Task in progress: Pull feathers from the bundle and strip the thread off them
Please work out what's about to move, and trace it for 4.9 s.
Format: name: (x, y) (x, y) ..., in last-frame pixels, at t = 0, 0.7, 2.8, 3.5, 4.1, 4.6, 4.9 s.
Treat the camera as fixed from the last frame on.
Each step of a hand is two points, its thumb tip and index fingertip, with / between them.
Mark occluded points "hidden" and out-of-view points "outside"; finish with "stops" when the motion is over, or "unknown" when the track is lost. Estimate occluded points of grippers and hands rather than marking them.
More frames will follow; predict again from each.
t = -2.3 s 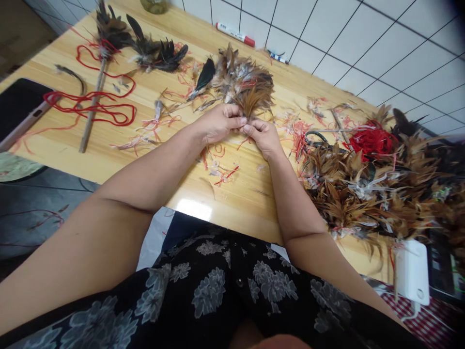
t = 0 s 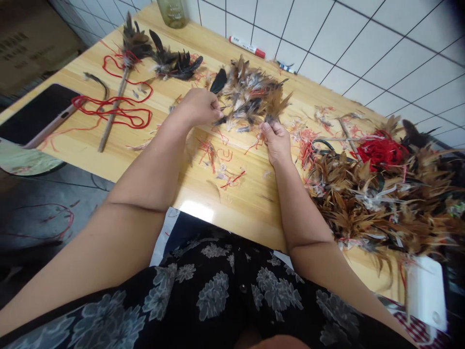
brown feather bundle: (274, 105) (272, 107) (274, 106) (266, 108) (273, 108) (266, 110) (266, 110)
left hand: (217, 115)/(215, 116) (230, 121)/(227, 120) (249, 121)/(246, 115) (260, 119)/(247, 114) (255, 111)/(244, 110) (254, 128)/(247, 124) (253, 129)/(249, 122)
right hand: (260, 118)/(255, 128) (256, 119)/(253, 128) (259, 113)/(255, 127) (250, 118)/(258, 136) (254, 118)/(258, 132) (246, 122)/(256, 135) (247, 123)/(259, 138)

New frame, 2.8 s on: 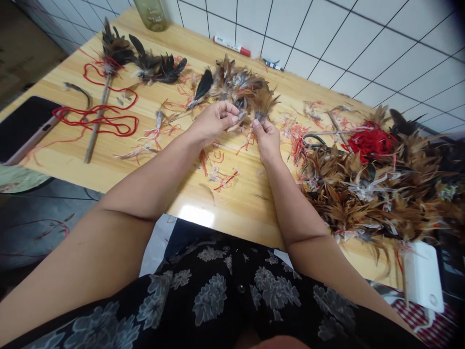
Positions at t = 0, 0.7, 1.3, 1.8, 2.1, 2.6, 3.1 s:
brown feather bundle: (262, 104) (254, 106) (261, 106) (254, 108) (255, 108) (258, 111) (251, 108)
left hand: (239, 120)/(235, 115) (249, 118)/(235, 114) (243, 110)/(232, 109) (244, 127)/(236, 124) (244, 128)/(238, 121) (242, 129)/(241, 125) (257, 129)/(240, 129)
right hand: (247, 112)/(245, 127) (239, 117)/(249, 135) (243, 117)/(249, 131) (236, 122)/(247, 134) (236, 123)/(250, 137) (240, 129)/(249, 139) (231, 126)/(244, 140)

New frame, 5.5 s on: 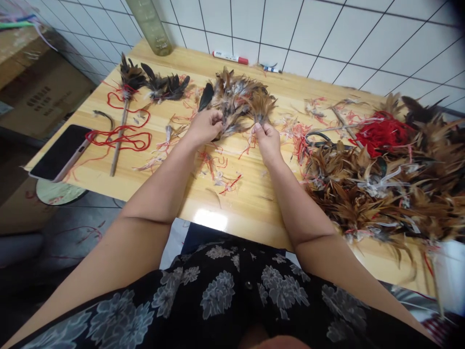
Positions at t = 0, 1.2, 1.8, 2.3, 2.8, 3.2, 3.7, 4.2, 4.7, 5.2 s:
brown feather bundle: (262, 105) (260, 107) (259, 108) (251, 112) (257, 111) (262, 110) (264, 109) (249, 116) (265, 107) (263, 108)
right hand: (250, 115)/(251, 133) (249, 117)/(249, 134) (247, 116)/(249, 135) (237, 127)/(247, 140) unknown

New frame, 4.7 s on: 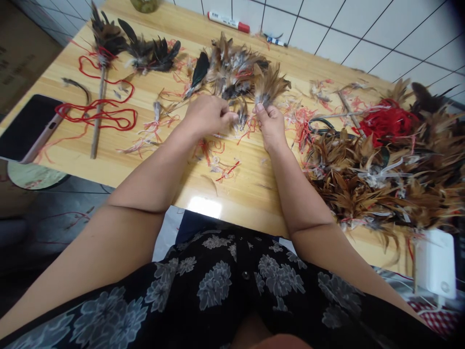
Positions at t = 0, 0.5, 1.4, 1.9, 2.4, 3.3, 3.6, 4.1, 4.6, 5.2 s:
brown feather bundle: (268, 86) (265, 87) (254, 93) (255, 95) (273, 87) (266, 88) (266, 89) (259, 92) (252, 94) (256, 94)
left hand: (233, 115)/(227, 119) (229, 122)/(230, 125) (248, 96)/(240, 99) (247, 101)/(245, 95) (244, 123)/(234, 120) (226, 116)/(229, 111) (226, 119)/(228, 120) (239, 95)/(227, 103) (250, 108)/(233, 109) (243, 99)/(236, 107)
right hand: (245, 100)/(246, 113) (252, 98)/(247, 114) (239, 105)/(248, 124) (229, 110)/(244, 125) (252, 97)/(250, 112) (250, 99)/(255, 118) (249, 99)/(256, 119) (241, 105)/(253, 122) (232, 109)/(250, 125) (235, 107)/(248, 123)

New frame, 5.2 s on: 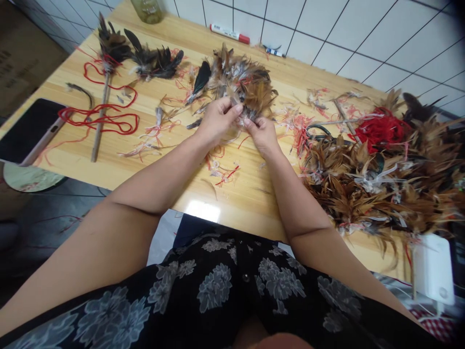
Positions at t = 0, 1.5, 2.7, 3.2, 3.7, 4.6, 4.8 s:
brown feather bundle: (256, 101) (247, 103) (246, 102) (235, 94) (243, 98) (228, 90) (228, 91)
left hand: (243, 106)/(236, 113) (238, 125)/(237, 125) unknown
right hand: (235, 113)/(248, 129) (239, 125)/(245, 133) (239, 124)/(242, 131) (236, 115)/(239, 122) (242, 122)/(245, 133) (236, 112)/(242, 126) (234, 112)/(241, 127)

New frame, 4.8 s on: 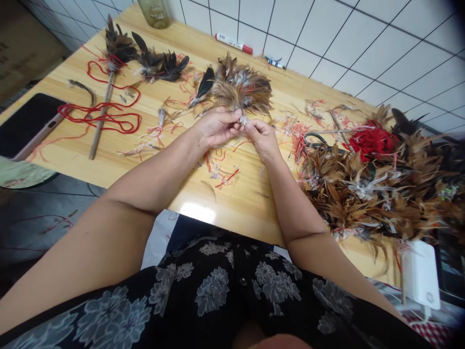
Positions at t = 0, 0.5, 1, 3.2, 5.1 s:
brown feather bundle: (231, 97) (231, 96) (235, 99) (257, 100) (251, 109)
left hand: (248, 108)/(240, 116) (246, 108)/(237, 115) (250, 116)/(241, 122) (242, 124)/(238, 117) (244, 136)/(243, 140)
right hand: (237, 118)/(242, 131) (234, 117)/(242, 134) (233, 116)/(243, 135) (248, 114)/(249, 129) (252, 126)/(249, 133)

